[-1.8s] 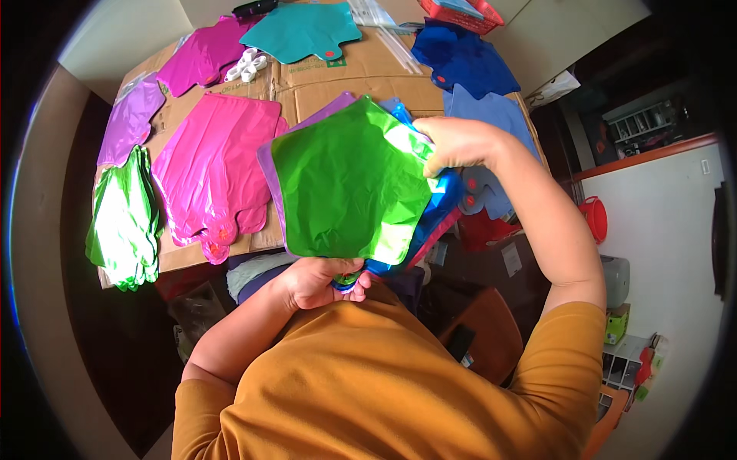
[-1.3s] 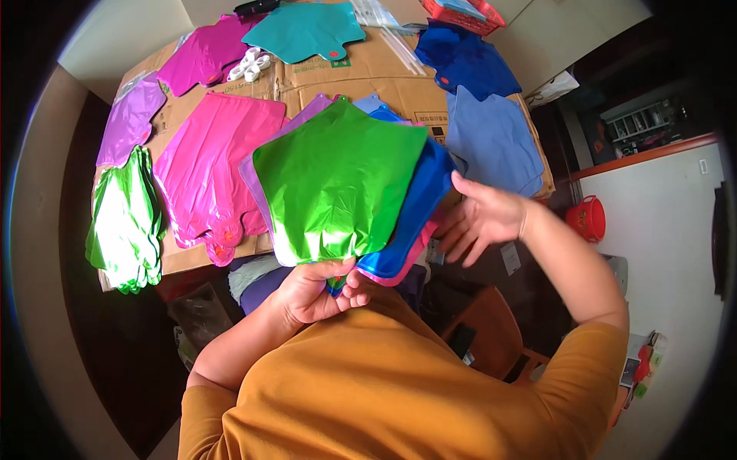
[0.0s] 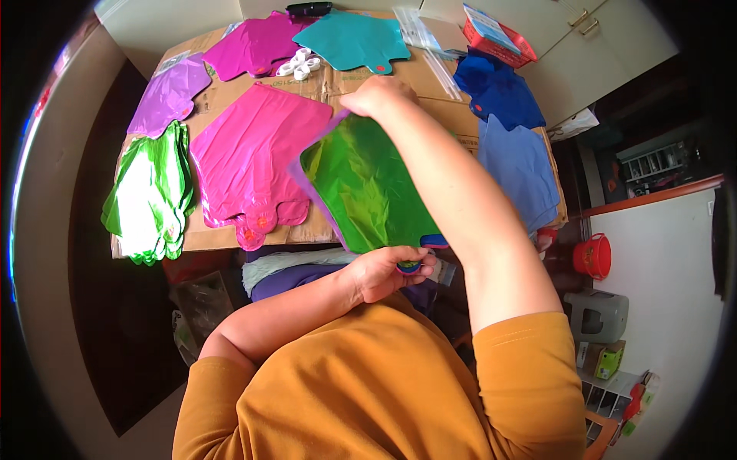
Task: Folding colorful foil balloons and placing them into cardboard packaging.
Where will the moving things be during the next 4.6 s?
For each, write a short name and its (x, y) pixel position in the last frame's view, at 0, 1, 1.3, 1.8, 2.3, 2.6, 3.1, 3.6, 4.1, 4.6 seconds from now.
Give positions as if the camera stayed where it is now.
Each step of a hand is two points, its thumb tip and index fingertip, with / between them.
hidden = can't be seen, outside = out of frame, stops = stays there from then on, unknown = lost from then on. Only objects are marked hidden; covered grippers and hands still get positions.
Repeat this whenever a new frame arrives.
stack of multicolored foil balloons: (366, 186) (395, 186) (414, 194) (411, 197) (408, 190) (416, 188) (415, 191) (409, 193) (405, 189) (401, 189)
left hand: (421, 250)/(428, 253) (424, 251)/(425, 253) (422, 260)/(424, 264) (413, 264)/(423, 264) (420, 253)/(426, 258) (418, 246)/(423, 249) (421, 247)/(427, 251) (398, 241)/(419, 246) (424, 249)/(426, 256) (417, 242)/(422, 247)
right hand: (349, 103)/(378, 94) (388, 103)/(403, 105) (419, 117)/(417, 112) (414, 117)/(416, 117) (409, 106)/(422, 109) (414, 107)/(425, 117) (431, 112)/(430, 116) (410, 113)/(421, 120) (413, 108)/(399, 105) (403, 105)/(393, 104)

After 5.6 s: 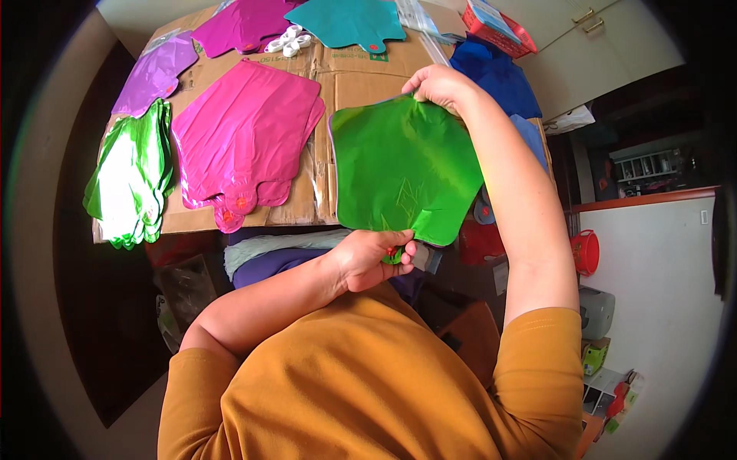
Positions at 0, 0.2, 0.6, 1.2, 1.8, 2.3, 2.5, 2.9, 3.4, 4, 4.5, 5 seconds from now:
stack of multicolored foil balloons: (403, 170) (401, 174) (394, 168) (399, 164) (387, 128) (408, 174) (407, 181) (408, 174) (410, 177) (407, 182) (417, 170) (409, 157)
left hand: (410, 231)/(410, 238) (405, 235)/(410, 237) (407, 228)/(411, 229) (410, 222)/(408, 230) (409, 220)/(408, 228) (406, 220)/(404, 228) (408, 219)/(403, 227) (405, 222)/(402, 226) (403, 223)/(403, 229) (374, 181)/(386, 143) (379, 197)/(395, 134) (376, 181)/(384, 118)
right hand: (413, 96)/(401, 89) (410, 101)/(399, 98) (408, 95)/(391, 92) (396, 62)/(396, 51) (365, 212)/(353, 207) (368, 173)/(371, 170) (385, 160)/(378, 153) (405, 161)/(398, 153) (407, 164)/(405, 158) (404, 168)/(402, 163) (450, 224)/(424, 241) (433, 154)/(429, 154)

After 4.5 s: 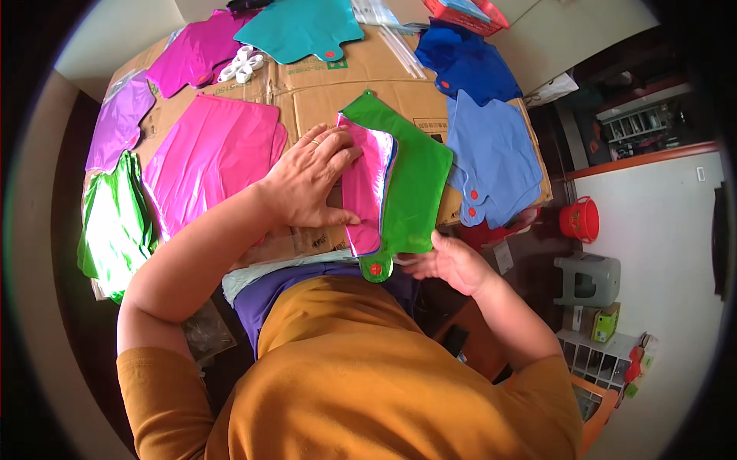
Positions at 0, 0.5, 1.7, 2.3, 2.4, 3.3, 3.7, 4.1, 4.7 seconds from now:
stack of multicolored foil balloons: (391, 182) (382, 166) (373, 170) (387, 167) (388, 169) (379, 166) (382, 167) (361, 161) (359, 164)
left hand: (356, 218)/(361, 149) (351, 200)/(348, 133) (361, 214)/(374, 139) (361, 214)/(366, 133) (360, 212)/(369, 132) (359, 213)/(353, 120) (360, 212)/(354, 120) (358, 209)/(350, 112) (352, 209)/(357, 123)
right hand: (434, 232)/(410, 250) (407, 158)/(404, 158) (395, 144)/(408, 133) (413, 169)/(409, 167) (414, 182)/(409, 182) (413, 162)/(422, 149) (423, 138)/(434, 137) (365, 156)/(367, 144) (362, 167)/(357, 143)

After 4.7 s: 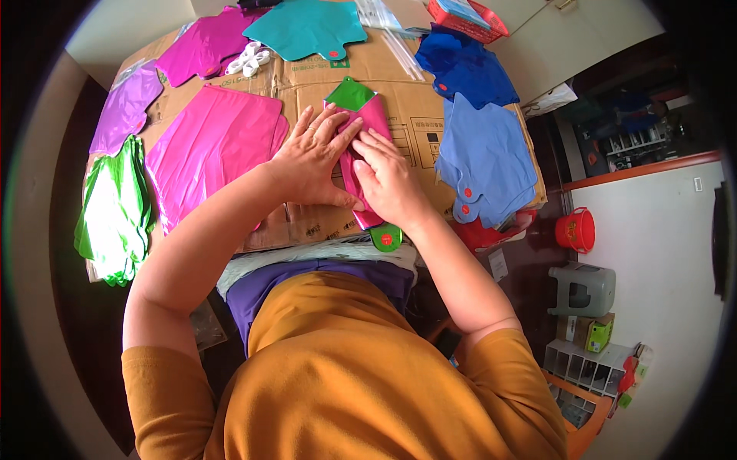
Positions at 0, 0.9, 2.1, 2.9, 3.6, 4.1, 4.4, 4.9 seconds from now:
stack of multicolored foil balloons: (359, 159) (363, 164) (370, 161) (366, 157) (353, 254) (366, 169) (351, 194) (364, 251)
left hand: (350, 202)/(359, 119) (358, 207)/(362, 117) (355, 208)/(356, 129) (357, 166)/(361, 167) (325, 205)/(327, 220) (326, 197)/(349, 175) (336, 191)/(346, 184) (327, 214)/(350, 214)
right hand: (362, 161)/(358, 138) (367, 149)/(371, 115) (425, 240)/(407, 218) (371, 168)/(362, 169) (410, 209)/(386, 178) (385, 196)/(378, 183) (381, 207)/(361, 202) (403, 228)/(384, 220)

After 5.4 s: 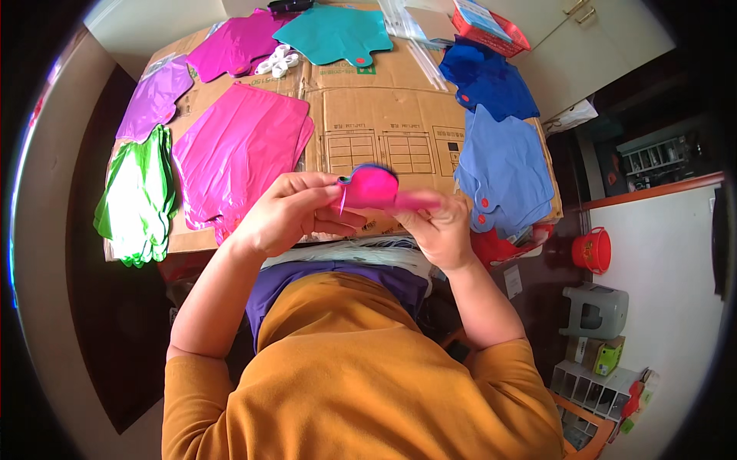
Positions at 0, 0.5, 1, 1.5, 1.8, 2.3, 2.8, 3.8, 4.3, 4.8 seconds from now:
stack of multicolored foil balloons: (375, 193) (386, 187) (435, 145) (486, 146) (489, 143) (489, 147) (515, 132) (365, 193) (382, 198) (361, 219)
cardboard packaging card with blue flap: hidden (432, 23) (432, 23) (432, 23) (434, 21) (431, 24) outside (366, 257) (365, 197) (356, 190)
left hand: (333, 184)/(357, 187) (349, 184)/(360, 172) (373, 112)/(377, 94) (432, 41)/(430, 43) (415, 31)/(413, 30) (422, 30)/(414, 31) outside (337, 283)/(353, 244) (370, 260)/(375, 244) (363, 241)/(369, 239)
right hand: (391, 212)/(387, 199) (394, 200)/(379, 199) (442, 157)/(433, 153) (490, 153)/(489, 155) (494, 148)/(491, 147) (493, 155)/(488, 150) (512, 145)/(510, 130) (372, 205)/(378, 208) (392, 212)/(386, 198) (374, 238)/(383, 238)

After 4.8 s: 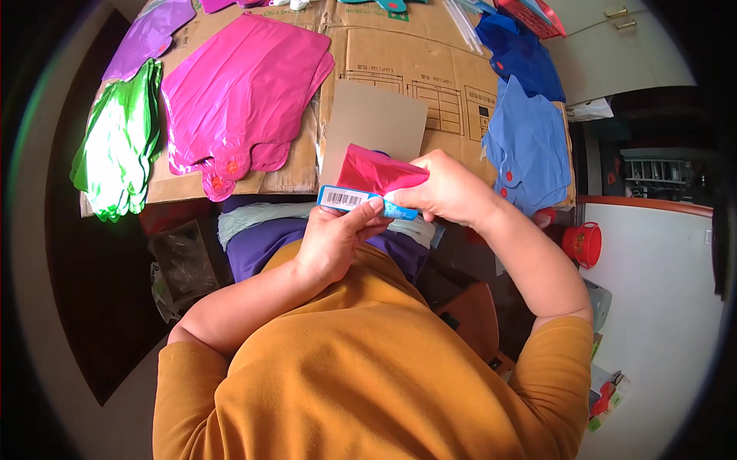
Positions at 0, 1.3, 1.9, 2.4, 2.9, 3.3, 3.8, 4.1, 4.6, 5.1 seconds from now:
stack of multicolored foil balloons: (378, 175) (388, 184) (389, 177) (356, 177) (354, 179) (349, 175) (366, 166) (377, 170) (370, 149) (373, 155)
cardboard packaging card with blue flap: (375, 140) (386, 171) (387, 157) (383, 147) (384, 149) (385, 146) (385, 148) (379, 152) (389, 147) (386, 140)
left hand: (376, 199)/(383, 198) (377, 206)/(380, 203) (378, 204)/(382, 204) (366, 193)/(379, 197) (366, 190)/(379, 192) (364, 188)/(376, 193) (360, 183)/(372, 196) (363, 188)/(377, 197) (360, 191)/(370, 198) (367, 202)/(382, 200)
right hand: (391, 197)/(400, 198) (386, 159)/(375, 147) (371, 128)/(357, 111) (362, 214)/(331, 147) (375, 225)/(341, 155) (370, 212)/(338, 156) (380, 195)/(348, 148) (406, 199)/(387, 130) (366, 233)/(333, 166) (370, 241)/(337, 172)

